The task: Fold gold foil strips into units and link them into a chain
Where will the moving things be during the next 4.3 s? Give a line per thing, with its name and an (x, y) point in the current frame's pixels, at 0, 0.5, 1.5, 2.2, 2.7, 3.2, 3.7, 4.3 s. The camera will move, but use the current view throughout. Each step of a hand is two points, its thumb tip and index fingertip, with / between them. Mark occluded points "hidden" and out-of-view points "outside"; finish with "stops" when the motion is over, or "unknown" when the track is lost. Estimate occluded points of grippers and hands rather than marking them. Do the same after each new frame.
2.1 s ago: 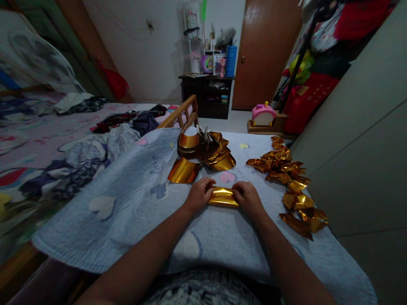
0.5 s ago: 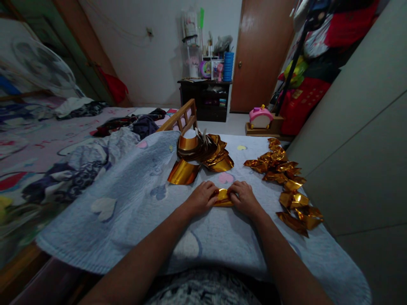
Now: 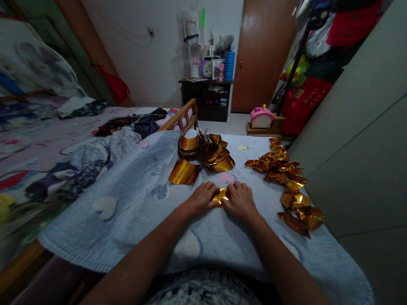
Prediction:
left hand: (219, 204)/(220, 194) (215, 206)/(222, 196) (213, 205)/(222, 194) (216, 211)/(221, 196) (218, 210)/(216, 201) (217, 203)/(216, 204) (217, 201)/(216, 203) (216, 198)/(213, 200)
right hand: (223, 198)/(227, 193) (216, 201)/(227, 194) (231, 207)/(233, 187) (236, 207)/(234, 191) (227, 207)/(225, 202) (229, 201)/(226, 202) (232, 198)/(231, 199) (231, 199)/(229, 203)

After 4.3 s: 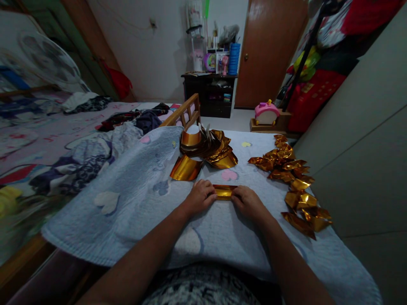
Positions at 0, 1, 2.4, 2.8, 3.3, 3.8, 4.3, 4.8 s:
right hand: (233, 197)/(231, 200) (235, 197)/(235, 203) (235, 196)/(234, 198) (235, 197)/(234, 200) (235, 197)/(235, 199) (237, 197)/(234, 199) (229, 197)/(228, 200) (220, 194)/(227, 194)

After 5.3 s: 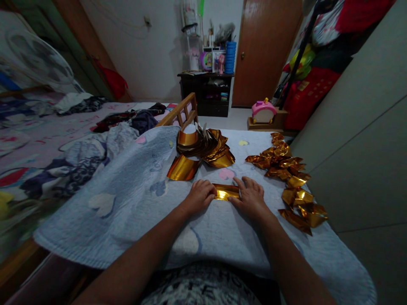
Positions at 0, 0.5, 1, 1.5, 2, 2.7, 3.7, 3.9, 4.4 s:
gold foil sheet with white backing: (225, 193) (226, 193) (224, 193) (222, 192) (223, 193) (222, 196) (218, 181) (216, 182) (219, 185)
left hand: (214, 196)/(215, 196) (214, 196)/(215, 196) (214, 196)/(215, 193) (216, 196)/(216, 182) (218, 197)/(217, 191) (217, 188)/(219, 187) unknown
right hand: (230, 196)/(233, 179) (242, 197)/(236, 182) (233, 194)/(231, 193) (230, 197)/(227, 193) (228, 194)/(228, 193) (227, 194)/(228, 191) (220, 200)/(219, 190) (222, 198)/(220, 193) (228, 186)/(227, 188)

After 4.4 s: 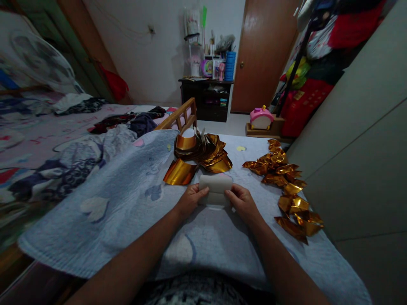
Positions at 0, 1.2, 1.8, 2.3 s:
right hand: (224, 192)/(223, 194) (225, 191)/(227, 189) (227, 193)/(227, 178) (220, 205)/(217, 197)

